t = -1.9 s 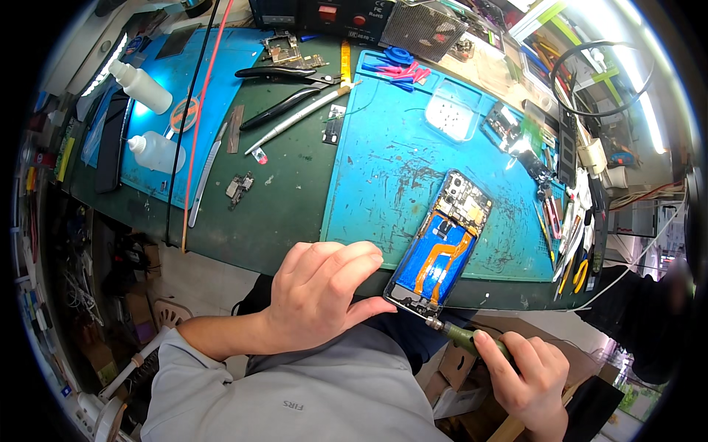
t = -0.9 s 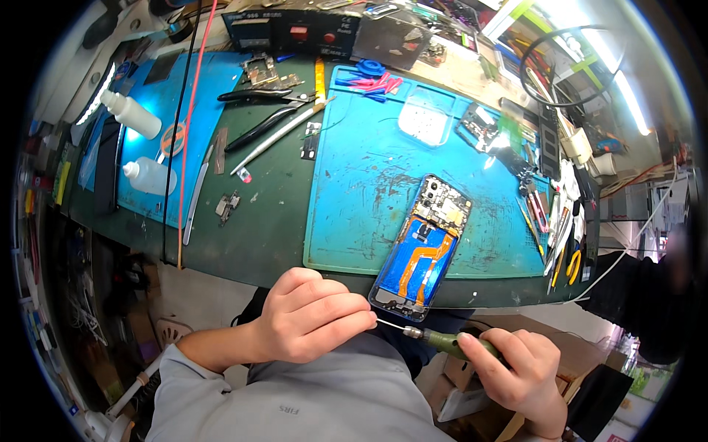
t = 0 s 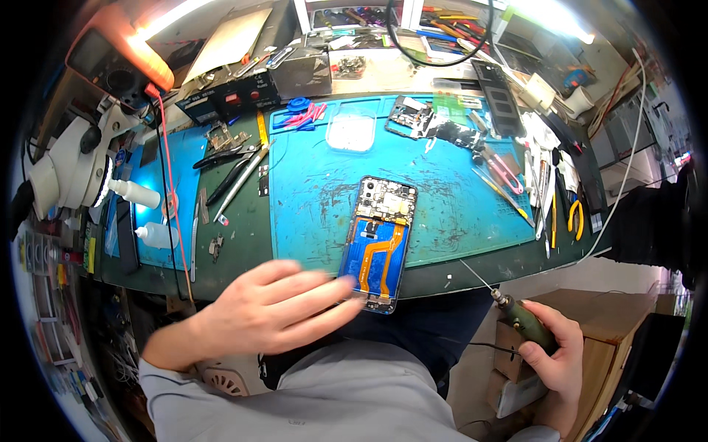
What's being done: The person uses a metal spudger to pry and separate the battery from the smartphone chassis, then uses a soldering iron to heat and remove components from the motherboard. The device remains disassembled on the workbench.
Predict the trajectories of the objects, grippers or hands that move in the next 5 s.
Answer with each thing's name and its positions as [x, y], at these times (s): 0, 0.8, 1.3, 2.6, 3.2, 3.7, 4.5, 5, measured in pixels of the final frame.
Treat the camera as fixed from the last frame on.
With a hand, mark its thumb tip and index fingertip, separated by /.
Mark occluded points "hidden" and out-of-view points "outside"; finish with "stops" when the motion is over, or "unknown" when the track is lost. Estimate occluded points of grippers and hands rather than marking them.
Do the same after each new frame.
opened smartphone chassis with blue interior: [378, 244] [402, 216] [356, 232] [370, 253] stops
green rotary tool with thin metal bit: [524, 322] [529, 320] [513, 294] [463, 231] [465, 224] [450, 215] [449, 215] [454, 218]
left hand: [333, 334]/[342, 309] [395, 243]/[427, 164] [376, 204]/[370, 174] [355, 216]/[364, 211] [356, 219]/[366, 209] [356, 221]/[367, 211] [359, 221]/[370, 214] [360, 221]/[371, 216]
right hand: [517, 353]/[525, 306] [519, 347]/[532, 304] [508, 322]/[520, 275] [483, 257]/[473, 216] [488, 249]/[475, 209] [481, 238]/[460, 200] [477, 237]/[457, 197] [473, 242]/[458, 201]

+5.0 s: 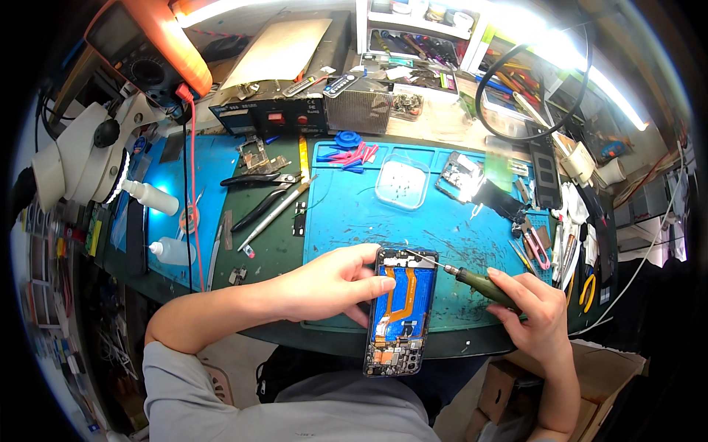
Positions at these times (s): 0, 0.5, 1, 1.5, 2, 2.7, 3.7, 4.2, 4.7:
opened smartphone chassis with blue interior: [400, 312] [400, 313] [400, 313] [396, 315] [395, 295] [392, 303] stops
green rotary tool with thin metal bit: [482, 286] [495, 288] [495, 289] [510, 297] [517, 318] [489, 291] [485, 290] [485, 290] hidden
right hand: [494, 310]/[491, 272] [509, 310]/[507, 274] [509, 312]/[506, 276] [512, 323]/[520, 285] [515, 338]/[530, 308] [500, 315]/[501, 281] [497, 316]/[494, 282] [498, 317]/[495, 283] unknown

